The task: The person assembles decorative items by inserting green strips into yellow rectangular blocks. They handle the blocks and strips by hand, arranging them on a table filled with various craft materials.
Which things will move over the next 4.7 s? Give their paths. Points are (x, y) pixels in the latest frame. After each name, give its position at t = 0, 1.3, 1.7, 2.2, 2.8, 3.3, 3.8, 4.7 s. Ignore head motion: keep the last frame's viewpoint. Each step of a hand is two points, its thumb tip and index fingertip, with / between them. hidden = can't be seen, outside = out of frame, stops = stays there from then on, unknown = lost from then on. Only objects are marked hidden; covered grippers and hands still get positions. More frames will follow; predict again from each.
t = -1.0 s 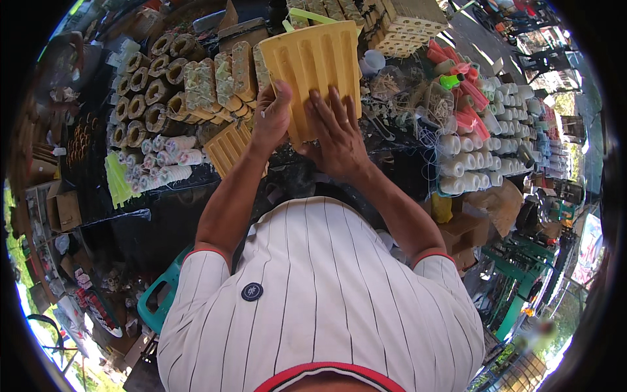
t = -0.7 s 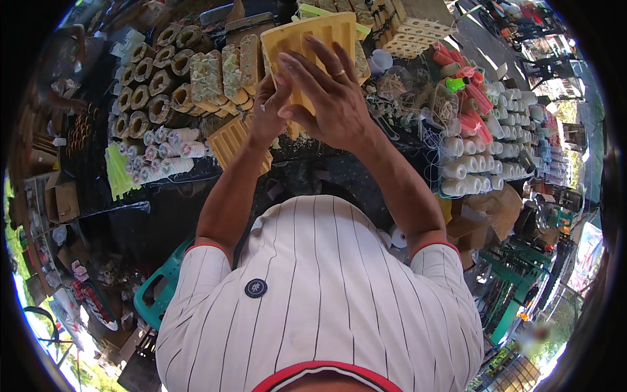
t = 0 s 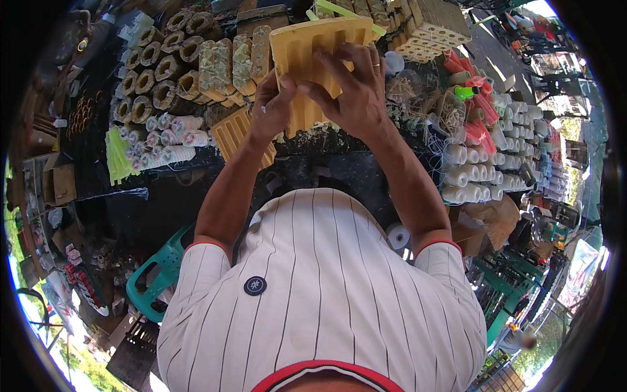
large yellow grooved mold: (321, 71) (291, 59) (294, 71) (308, 104) (289, 62) (296, 61) stops
small yellow grooved mold: (238, 137) (238, 137) (238, 137) (238, 137) (238, 137) (238, 137) (215, 143) (242, 140)
left hand: (289, 76)/(305, 65) (244, 59)/(261, 46) (242, 77)/(262, 71) (276, 81)/(282, 91) (270, 47)/(255, 64) (230, 176)/(223, 181) (244, 169)/(227, 158) (229, 171)/(222, 167)
right hand: (303, 95)/(323, 61) (315, 177)/(312, 150) (328, 182)/(320, 164) (337, 98)/(334, 96) (302, 49)/(310, 36) (351, 178)/(358, 172) (246, 142)/(242, 117) (311, 182)/(315, 174)

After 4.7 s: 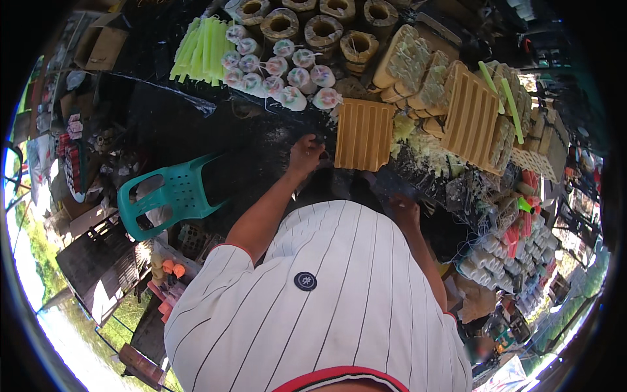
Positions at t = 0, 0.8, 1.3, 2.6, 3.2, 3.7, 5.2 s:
white wick string: hidden (262, 131) (277, 128) (560, 249) (489, 219) (467, 210) (442, 192)
metal utility knife: (477, 201) (477, 201) (477, 201) (477, 201) (477, 201) (489, 207) (496, 197)
left hand: (319, 144)/(310, 134) (262, 171)/(260, 169) (237, 162)/(241, 150) unknown
right hand: (389, 201)/(394, 194) (365, 174)/(369, 155) (328, 122)/(321, 135) (522, 229)/(502, 245) (461, 189)/(470, 183) (484, 208)/(478, 195) (484, 200)/(485, 190)

